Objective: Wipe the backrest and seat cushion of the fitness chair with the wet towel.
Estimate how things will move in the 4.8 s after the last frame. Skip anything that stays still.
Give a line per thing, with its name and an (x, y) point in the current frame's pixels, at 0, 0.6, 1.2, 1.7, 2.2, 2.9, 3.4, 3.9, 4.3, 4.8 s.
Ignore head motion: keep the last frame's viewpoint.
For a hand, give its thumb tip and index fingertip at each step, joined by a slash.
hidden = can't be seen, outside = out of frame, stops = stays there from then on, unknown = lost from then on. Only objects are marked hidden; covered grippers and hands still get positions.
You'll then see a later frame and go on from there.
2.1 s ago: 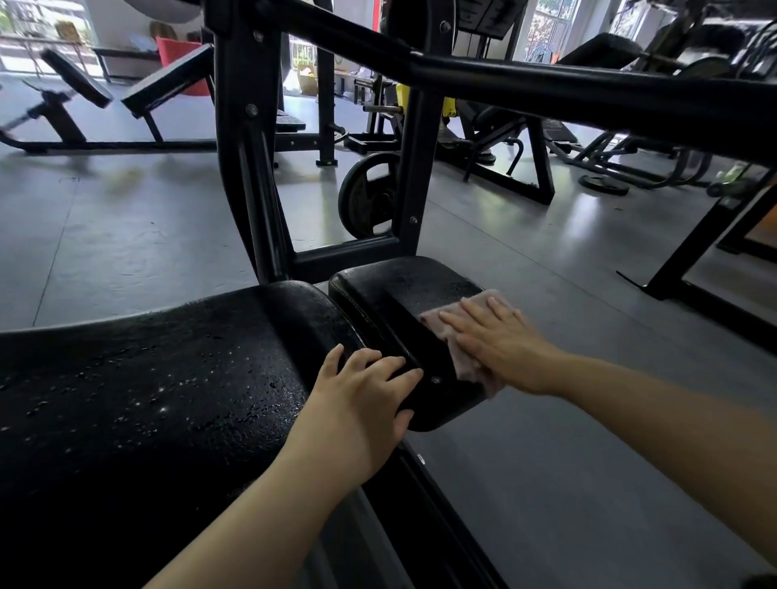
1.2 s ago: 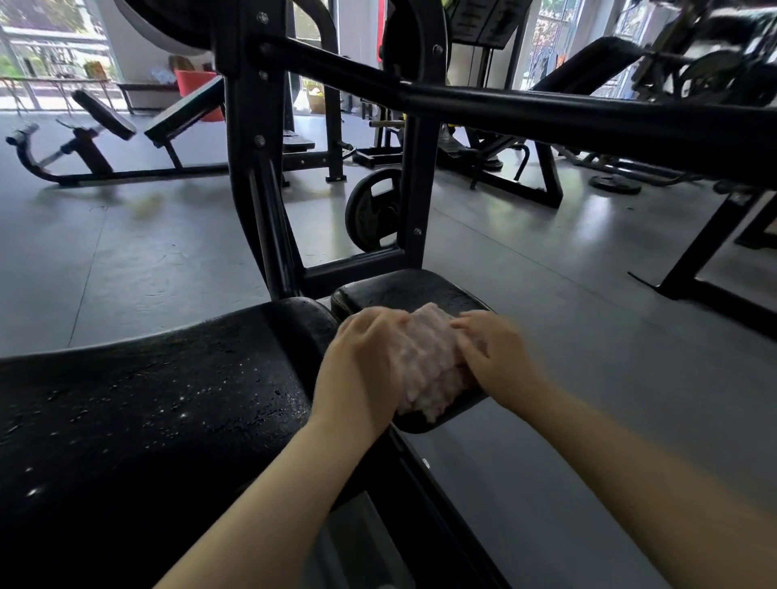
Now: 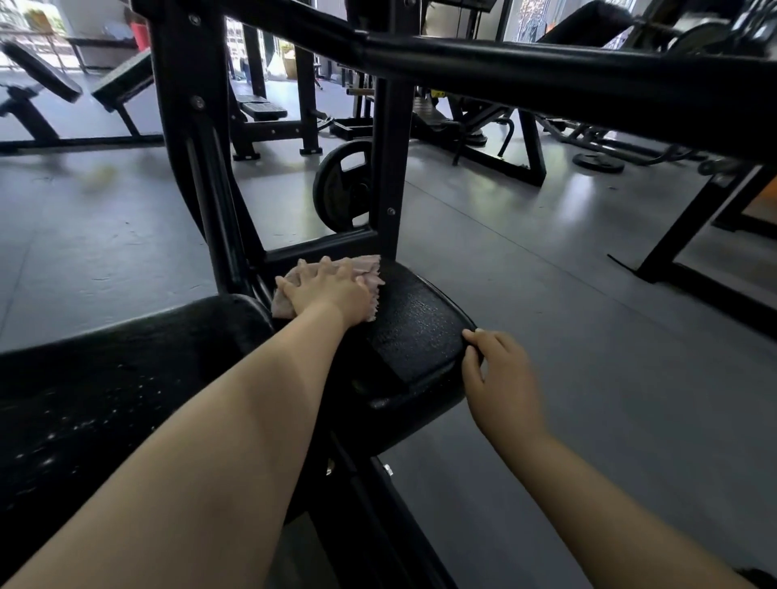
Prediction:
pale pink wet towel: (330, 288) (346, 329) (359, 331) (341, 282) (415, 334) (416, 374) (366, 327) (418, 383) (432, 327) (384, 382)
left hand: (357, 276)/(345, 257) (378, 326)/(345, 295) (401, 323)/(369, 293) (385, 274)/(362, 254) (469, 335)/(465, 301) (330, 393)/(339, 368) (297, 425)/(279, 429) (311, 414)/(313, 367) (311, 415)/(313, 370) (276, 443)/(294, 377)
right hand: (469, 347)/(464, 332) (470, 344)/(464, 332) (471, 343)/(465, 329) (469, 347)/(463, 332) (513, 315)/(504, 302) (372, 342)/(416, 316) (291, 324)/(347, 279) (373, 364)/(394, 324) (400, 302)/(424, 289) (336, 353)/(342, 327)

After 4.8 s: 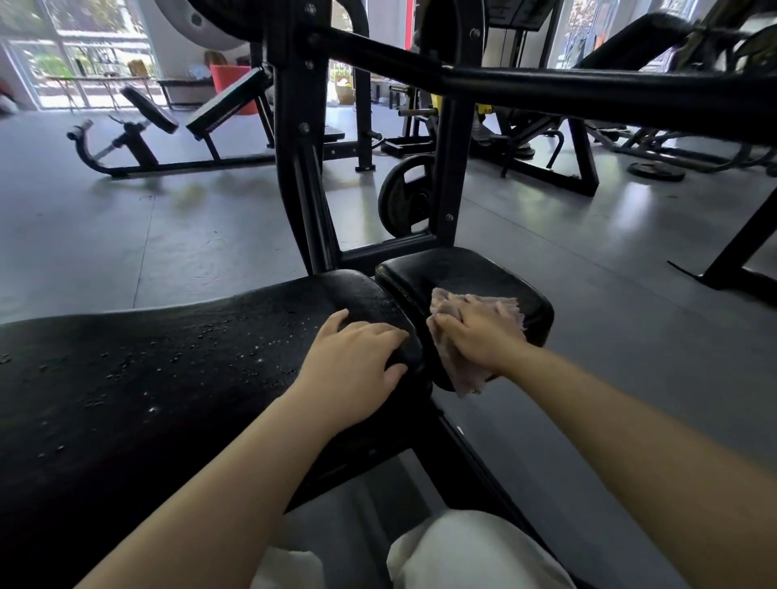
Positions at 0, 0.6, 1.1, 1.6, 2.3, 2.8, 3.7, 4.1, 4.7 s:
pale pink wet towel: (474, 335) (404, 338) (366, 381) (361, 378) (378, 376) (387, 328) (338, 346) (301, 304) (343, 325)
left hand: (413, 354)/(419, 315) (297, 440)/(304, 351) (312, 419)/(311, 355) (339, 385)/(322, 362) (345, 372)/(351, 362) (369, 349)/(366, 335) (382, 363)/(376, 321) (341, 310)/(336, 284) (384, 342)/(389, 309)
right hand: (438, 309)/(437, 294) (352, 328)/(370, 293) (320, 359)/(325, 325) (340, 439)/(363, 406) (389, 380)/(395, 396) (413, 317)/(398, 315) (411, 350)/(399, 342) (403, 359)/(396, 355) (418, 354)/(403, 339)

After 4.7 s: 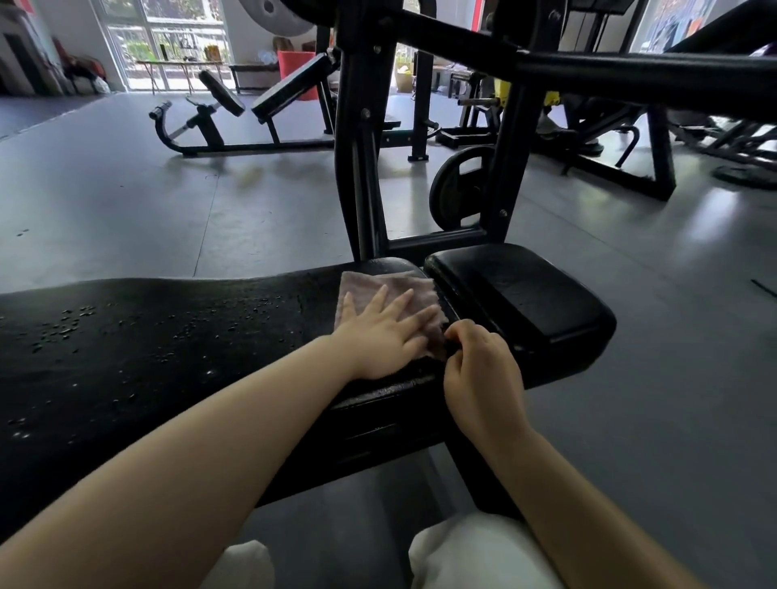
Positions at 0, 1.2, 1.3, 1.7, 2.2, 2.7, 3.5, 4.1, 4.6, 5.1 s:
pale pink wet towel: (388, 313) (376, 278) (350, 281) (388, 330) (401, 345) (476, 338) (509, 280) (547, 311) (469, 278) (290, 390)
left hand: (429, 335)/(436, 302) (413, 288)/(407, 262) (389, 286)/(381, 259) (437, 356)/(440, 313) (352, 345)/(371, 317) (398, 346)/(404, 304) (444, 385)/(438, 323) (434, 407)/(411, 363) (381, 408)/(377, 328) (232, 465)/(243, 372)
right hand: (463, 352)/(449, 334) (464, 365)/(443, 356) (463, 364)/(442, 349) (479, 355)/(449, 343) (358, 356)/(373, 314) (471, 321)/(453, 313) (468, 276)/(474, 255) (527, 300)/(515, 274) (446, 266)/(439, 267) (211, 448)/(218, 374)

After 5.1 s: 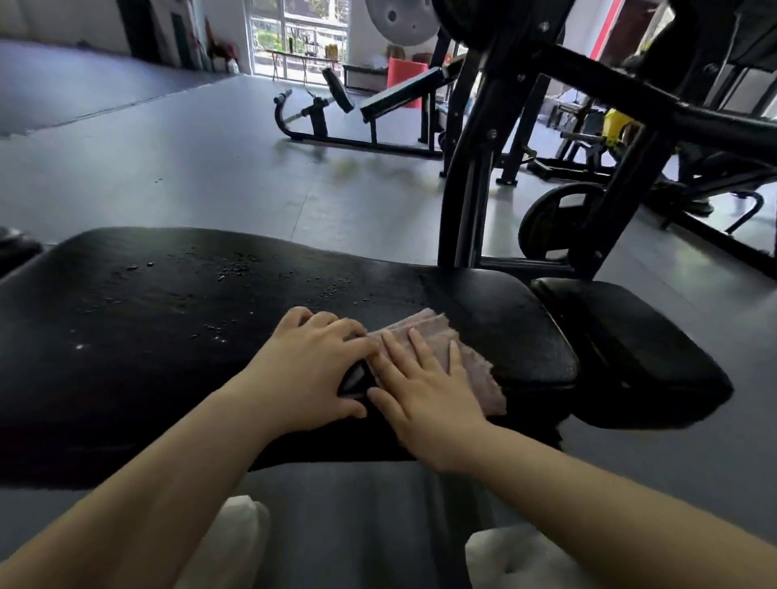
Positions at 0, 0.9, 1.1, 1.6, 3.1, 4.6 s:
pale pink wet towel: (431, 362) (465, 306) (416, 313) (430, 285) (453, 286) (372, 344)
left hand: (378, 408)/(394, 336) (318, 427)/(331, 349) (318, 426)/(330, 347) (316, 425)/(330, 347) (320, 424)/(331, 349) (251, 439)/(271, 344)
right hand: (372, 388)/(366, 333) (427, 297)/(430, 271) (368, 308)/(370, 278) (385, 273)/(397, 253) (416, 274)/(428, 258) (331, 339)/(327, 306)

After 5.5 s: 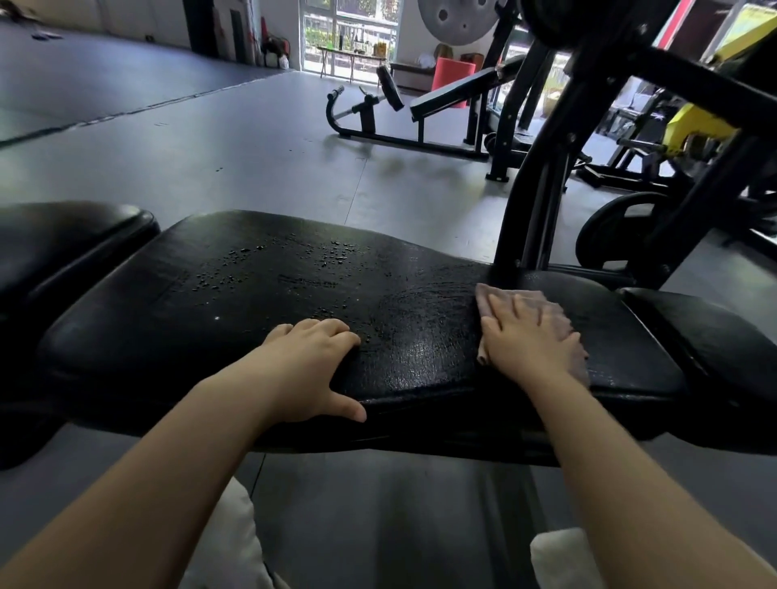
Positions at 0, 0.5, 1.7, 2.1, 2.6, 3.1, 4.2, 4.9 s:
pale pink wet towel: (529, 334) (402, 350) (437, 346) (448, 344) (467, 276) (515, 356) (605, 329) (570, 296)
left hand: (372, 411)/(368, 328) (341, 371)/(344, 291) (467, 340)/(461, 303) (478, 349)/(480, 310) (495, 274)/(488, 252) (556, 390)/(582, 352) (652, 358)/(659, 328) (614, 309)/(604, 281)
right hand: (488, 313)/(493, 289) (361, 337)/(342, 318) (530, 348)/(511, 326) (541, 346)/(518, 327) (553, 330)/(538, 308) (597, 336)/(583, 316) (653, 362)/(657, 345) (648, 356)/(654, 334)

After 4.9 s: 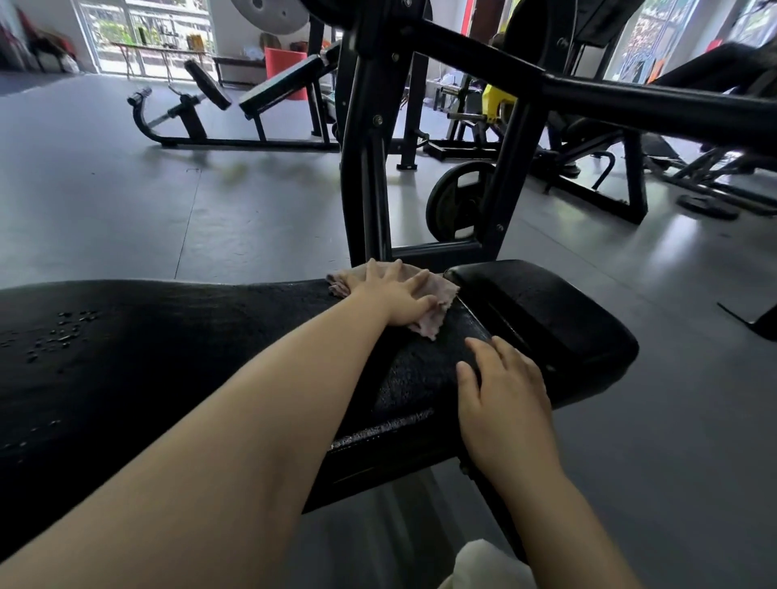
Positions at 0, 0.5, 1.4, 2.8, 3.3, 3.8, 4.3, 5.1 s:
pale pink wet towel: (398, 295) (366, 394) outside outside outside outside outside (91, 303)
left hand: (439, 299)/(428, 270) (409, 435)/(432, 379) outside outside outside outside outside outside
right hand: (462, 356)/(467, 325) (419, 381)/(420, 344) outside outside outside outside outside (7, 304)/(67, 269)

